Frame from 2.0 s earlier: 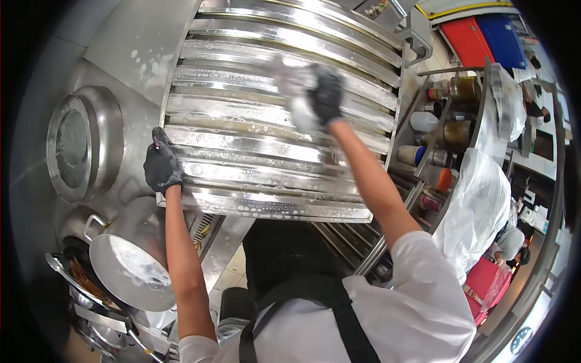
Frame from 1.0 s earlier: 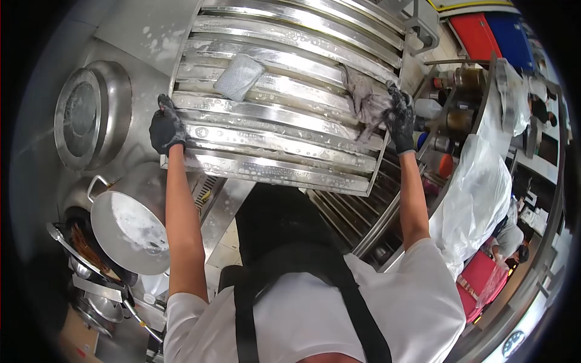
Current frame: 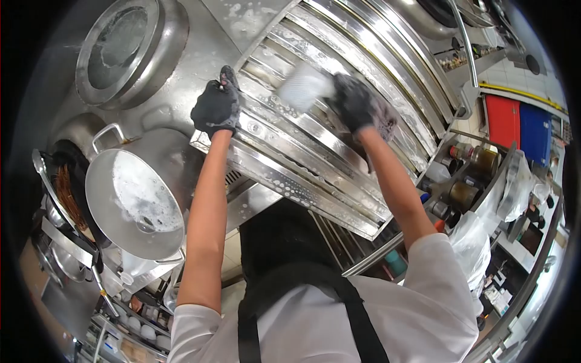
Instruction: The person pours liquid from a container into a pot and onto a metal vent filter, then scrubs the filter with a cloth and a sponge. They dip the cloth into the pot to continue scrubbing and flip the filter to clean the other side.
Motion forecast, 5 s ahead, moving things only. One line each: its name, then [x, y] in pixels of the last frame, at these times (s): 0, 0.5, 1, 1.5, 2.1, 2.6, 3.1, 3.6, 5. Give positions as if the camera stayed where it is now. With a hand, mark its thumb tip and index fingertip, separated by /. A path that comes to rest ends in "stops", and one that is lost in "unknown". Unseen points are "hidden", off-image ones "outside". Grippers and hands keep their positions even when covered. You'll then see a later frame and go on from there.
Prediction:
slatted steel vent filter: [331, 116] [337, 116] [340, 117] [353, 111] [350, 115] [350, 112] [355, 113] [352, 126] [358, 132]
gray-brown cloth: [374, 118] [320, 87] [342, 106] [321, 74] [408, 167] [315, 76] [346, 84] [359, 96] [370, 79]
left hand: [226, 75]/[221, 92] [223, 78]/[219, 90] [229, 72]/[224, 89] [233, 74]/[223, 89] [230, 69]/[215, 85] [232, 70]/[220, 82] [233, 67]/[222, 87] [244, 73]/[232, 92] [238, 95]/[222, 109]
right hand: [325, 93]/[331, 72] [300, 70]/[296, 40] [336, 115]/[335, 91] [273, 50]/[270, 34] [408, 183]/[410, 159] [311, 81]/[311, 62] [368, 76]/[355, 65] [374, 78]/[370, 63] [372, 87]/[373, 70]

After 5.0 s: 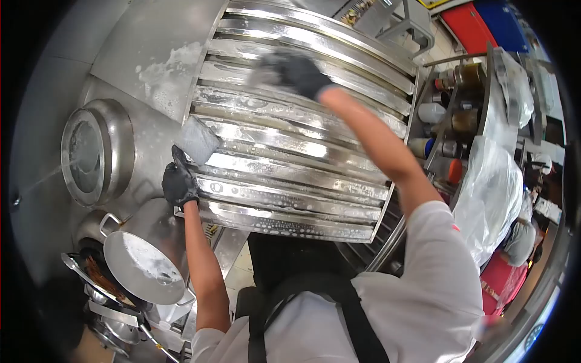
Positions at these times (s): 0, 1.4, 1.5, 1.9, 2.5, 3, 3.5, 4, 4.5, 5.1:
slatted steel vent filter: [300, 123] [298, 121] [298, 121] [289, 121] [285, 120] [290, 121] [291, 120] [288, 106] [267, 98] [261, 98]
gray-brown cloth: [270, 73] [334, 76] [383, 95] [353, 88] [217, 38] [387, 68] [379, 72] stops
silver-gray sponge: [198, 140] [198, 140] [198, 140] [198, 140] [198, 140] [198, 140] [198, 140] [189, 94] [182, 233] [266, 144]
left hand: [176, 153]/[176, 167] [173, 151]/[177, 167] [173, 150]/[177, 167] [171, 149]/[177, 166] [168, 156]/[174, 169] [169, 154]/[175, 167] [219, 155]/[183, 149] [188, 100]/[166, 85] [176, 251]/[159, 248] [155, 228]/[150, 223]
right hand: [273, 79]/[264, 65] [337, 82]/[342, 61] [384, 104]/[388, 85] [350, 96]/[354, 77] [225, 5]/[216, 4] [401, 70]/[398, 53] [394, 163]/[393, 154] [381, 168]/[383, 153] [351, 165]/[348, 151] [378, 189]/[370, 186]

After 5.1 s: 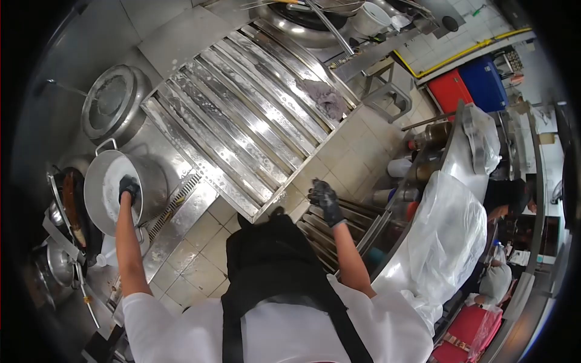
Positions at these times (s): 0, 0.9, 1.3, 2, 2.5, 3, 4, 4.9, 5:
slatted steel vent filter: [250, 118] [250, 118] [250, 118] [249, 116] [255, 110] [251, 107] [255, 106] [247, 112] [247, 110]
gray-brown cloth: [324, 98] [324, 98] [322, 89] [243, 40] [306, 82] [292, 78] [329, 95] [295, 60] [273, 42]
silver-gray sponge: [239, 120] [337, 87] [331, 107] [324, 102] [320, 98] [300, 84] [336, 99] [304, 60] [278, 41]
left hand: [133, 182]/[130, 179] [340, 90]/[343, 74] [307, 102]/[299, 89] [245, 86]/[230, 92] [242, 74]/[224, 73] [246, 76]/[230, 69] [240, 77]/[226, 68] [245, 85]/[236, 81] [247, 84]/[239, 82]
right hand: [318, 185]/[313, 183] [366, 99]/[364, 92] [334, 109]/[333, 90] [236, 37]/[236, 26] [317, 98]/[318, 85] [294, 84]/[292, 65] [333, 95]/[335, 87] [295, 59]/[299, 47] [273, 42]/[277, 33]

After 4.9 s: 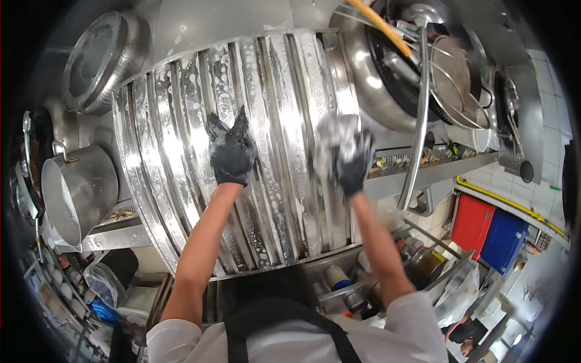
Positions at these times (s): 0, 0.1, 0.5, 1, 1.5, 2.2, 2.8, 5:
slatted steel vent filter: [241, 152] [242, 150] [251, 148] [254, 172] [256, 177] [249, 185] [245, 171] [213, 183]
gray-brown cloth: [336, 143] [330, 89] [336, 102] [351, 233] [345, 219] [336, 183] [343, 192] [91, 248]
silver-gray sponge: [350, 145] [341, 87] [342, 99] [337, 174] [329, 235] [339, 182] [330, 204] [96, 282]
left hand: [241, 141]/[235, 124] [244, 143]/[238, 127] [238, 128]/[232, 117] [254, 158]/[250, 137] [325, 268]/[329, 258] [300, 263]/[300, 254] [298, 263]/[298, 255] [179, 294]/[185, 288]
right hand: [334, 146]/[356, 128] [327, 94]/[345, 80] [331, 111]/[345, 97] [334, 250]/[358, 229] [330, 228]/[351, 212] [335, 193]/[346, 184] [341, 195]/[356, 183] [91, 270]/[78, 257]

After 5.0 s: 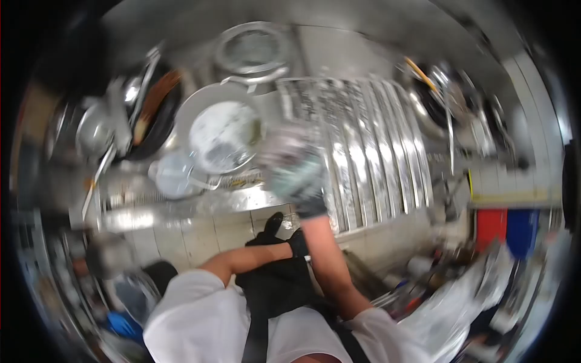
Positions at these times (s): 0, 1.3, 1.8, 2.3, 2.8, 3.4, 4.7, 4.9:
slatted steel vent filter: [359, 150] [466, 343] [471, 161] [433, 106] [366, 139] [376, 159] [365, 158] [362, 159]
gray-brown cloth: [286, 154] hidden [227, 145] stops
left hand: [317, 247]/[320, 243] outside/[408, 356] [462, 38]/[470, 41] outside [266, 86]/[275, 73] [296, 127]/[300, 134] [280, 141]/[287, 147] [274, 130]/[282, 135]
right hand: [311, 154]/[291, 144] [404, 337]/[433, 338] [294, 212]/[305, 196] [291, 204]/[307, 205] [376, 256]/[368, 233] [268, 308]/[261, 305] [285, 323]/[283, 325] [283, 323]/[287, 324]

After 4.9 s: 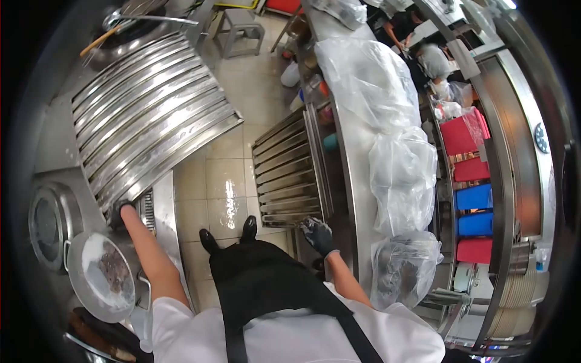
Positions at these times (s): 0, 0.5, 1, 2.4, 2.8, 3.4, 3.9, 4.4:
slatted steel vent filter: [150, 123] [148, 126] [140, 145] [138, 135] [142, 135] [145, 131] [146, 136] [150, 136]
left hand: [113, 213]/[119, 205] [103, 221]/[111, 213] [147, 180]/[134, 175] [188, 170]/[181, 164] [176, 169]/[174, 172] [179, 169]/[175, 170] [181, 171]/[176, 171] [187, 176]/[176, 173]
right hand: [303, 229]/[305, 224] [245, 211]/[235, 195] [219, 223]/[209, 211] [290, 208]/[291, 204] [279, 215]/[279, 203] [277, 216]/[274, 204] [280, 210]/[281, 202] [277, 215]/[278, 205]

